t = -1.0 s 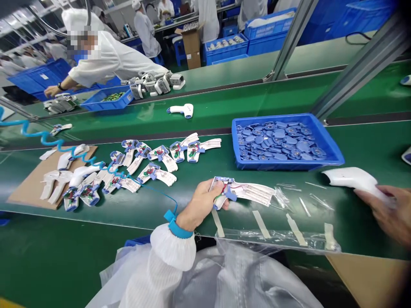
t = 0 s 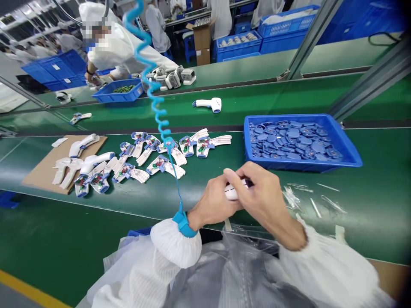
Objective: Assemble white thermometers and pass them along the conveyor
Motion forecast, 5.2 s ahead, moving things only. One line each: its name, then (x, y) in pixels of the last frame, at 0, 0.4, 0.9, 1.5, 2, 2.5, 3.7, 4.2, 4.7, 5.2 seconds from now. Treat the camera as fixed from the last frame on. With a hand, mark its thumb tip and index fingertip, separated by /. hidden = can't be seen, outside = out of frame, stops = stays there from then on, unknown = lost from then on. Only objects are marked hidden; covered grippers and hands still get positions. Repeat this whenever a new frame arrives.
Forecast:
thermometer body with circuit board: (238, 187) (234, 196) (216, 182) (222, 167) (243, 168) (241, 188) (246, 87) stops
white thermometer cover shell: (236, 192) (238, 191) (217, 185) (222, 165) (242, 168) (243, 189) (246, 87) stops
white thermometer: outside outside outside outside outside hidden outside (364, 188) (331, 216) (271, 204)
left hand: (249, 202)/(242, 194) (251, 203)/(243, 197) (210, 192)/(209, 177) (228, 169)/(222, 170) (242, 176)/(239, 176) (225, 169)/(218, 187) (230, 78)/(215, 85) (357, 208)/(327, 188) (303, 218)/(303, 204) (264, 211)/(258, 201)
right hand: (232, 173)/(240, 185) (246, 158)/(247, 185) (257, 140)/(254, 141) (257, 145)/(250, 142) (243, 169)/(233, 163) (237, 192)/(234, 193) outside (410, 199)/(355, 182) (374, 174)/(328, 205) (295, 166)/(266, 193)

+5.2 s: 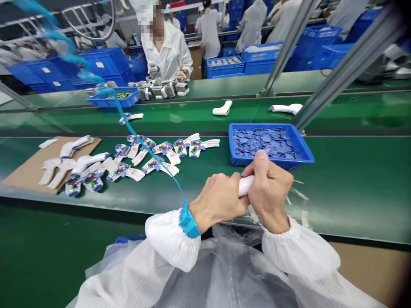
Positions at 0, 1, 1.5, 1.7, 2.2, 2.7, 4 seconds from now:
white thermometer: (246, 185) (189, 146) (204, 102) stops
thermometer body with circuit board: (130, 118) (130, 118) (130, 118) (157, 102) (209, 158) (224, 179) (206, 169)
left hand: (242, 194)/(239, 187) (186, 139)/(185, 149) unknown
right hand: (258, 152)/(242, 176) (258, 170)/(256, 185) unknown

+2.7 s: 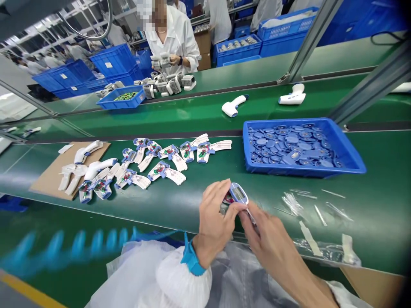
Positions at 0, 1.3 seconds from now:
thermometer body with circuit board: (239, 199) (217, 185)
left hand: (240, 199)/(236, 183) (211, 178)/(204, 167)
right hand: (243, 211)/(236, 209) (296, 192)/(299, 202)

